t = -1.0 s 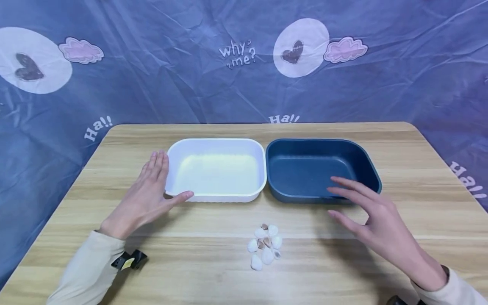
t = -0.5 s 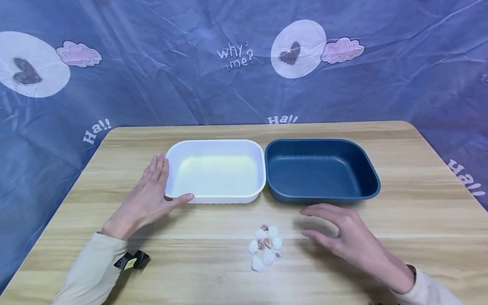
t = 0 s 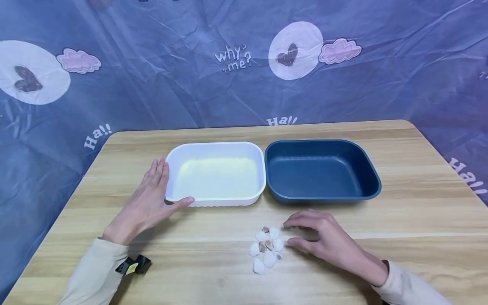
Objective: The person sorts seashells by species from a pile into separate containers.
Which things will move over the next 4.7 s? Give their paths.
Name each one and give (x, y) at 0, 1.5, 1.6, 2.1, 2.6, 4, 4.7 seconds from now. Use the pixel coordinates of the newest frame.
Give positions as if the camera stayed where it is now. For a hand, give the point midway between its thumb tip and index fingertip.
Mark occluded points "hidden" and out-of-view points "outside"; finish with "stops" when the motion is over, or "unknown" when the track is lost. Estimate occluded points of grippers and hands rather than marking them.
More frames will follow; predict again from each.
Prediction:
white clam shell: (278, 245) (278, 243) (279, 243) (278, 246) (278, 249) (279, 247) (250, 213)
right hand: (291, 236) (283, 248) (282, 249) (284, 250) (282, 254) (283, 253) (255, 218)

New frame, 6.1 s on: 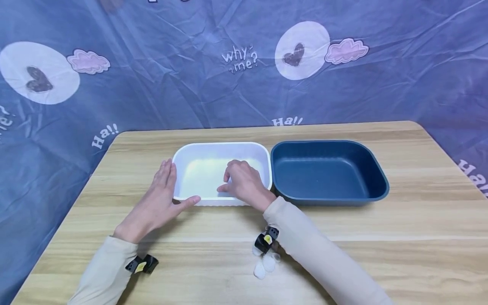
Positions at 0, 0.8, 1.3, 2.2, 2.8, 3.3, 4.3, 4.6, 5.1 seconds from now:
white clam shell: (269, 263) (269, 263) (269, 263) (269, 263) (270, 264) (271, 266) (262, 252) (248, 210) (239, 185)
right hand: (226, 189) (224, 187) (249, 180) (275, 263) (273, 271) (274, 272) (268, 257) (253, 214) (242, 188)

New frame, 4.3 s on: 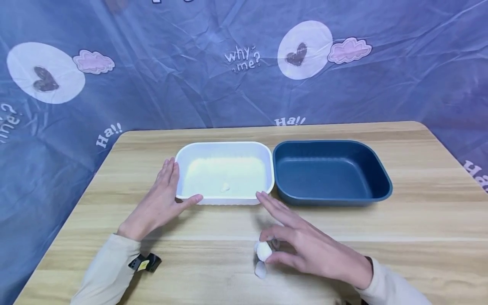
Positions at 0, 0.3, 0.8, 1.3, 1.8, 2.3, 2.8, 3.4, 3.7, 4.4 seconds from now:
white clam shell: (264, 251) (250, 209) (241, 184) (236, 180) stops
right hand: (270, 255) (256, 212) (244, 187) (240, 181) (240, 180) (241, 173) (256, 200) (265, 255) (265, 270) (264, 271)

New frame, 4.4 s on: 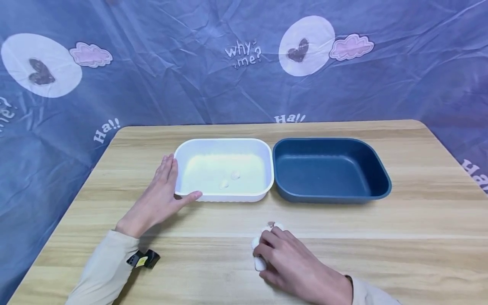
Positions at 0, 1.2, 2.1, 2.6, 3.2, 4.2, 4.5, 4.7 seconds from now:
white clam shell: (260, 263) (267, 246) (263, 226) (261, 213) (249, 187) (224, 172) stops
right hand: (264, 268) (271, 250) (267, 232) (266, 217) (252, 191) (226, 174) stops

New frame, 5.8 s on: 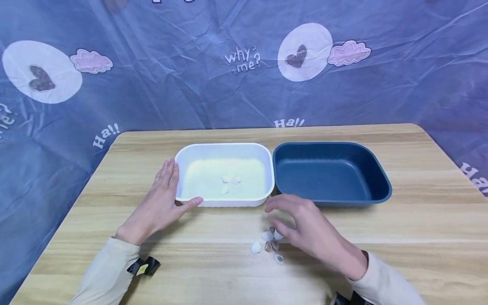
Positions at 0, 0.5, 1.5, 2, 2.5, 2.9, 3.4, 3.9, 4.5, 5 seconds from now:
white clam shell: (256, 247) (256, 247) (258, 247) (258, 248) (254, 250) (253, 255) (246, 247) (237, 210) (218, 181) (216, 185)
right hand: (273, 219) (264, 243) (260, 252) (260, 254) (259, 257) (258, 261) (250, 256) (240, 215) (219, 185) (218, 188)

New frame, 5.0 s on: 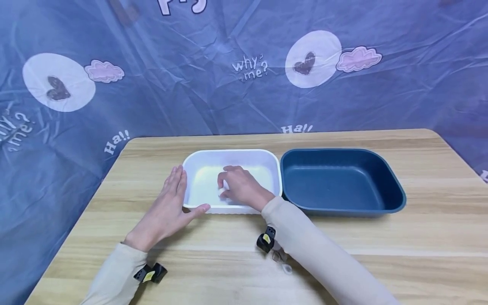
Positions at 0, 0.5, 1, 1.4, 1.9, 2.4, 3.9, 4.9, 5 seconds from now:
white clam shell: hidden hidden hidden hidden (290, 242) (288, 241) (279, 238) (251, 206) (247, 204)
right hand: (224, 194) (224, 183) (254, 219) (278, 244) (293, 245) (292, 243) (283, 243) (252, 211) (251, 208)

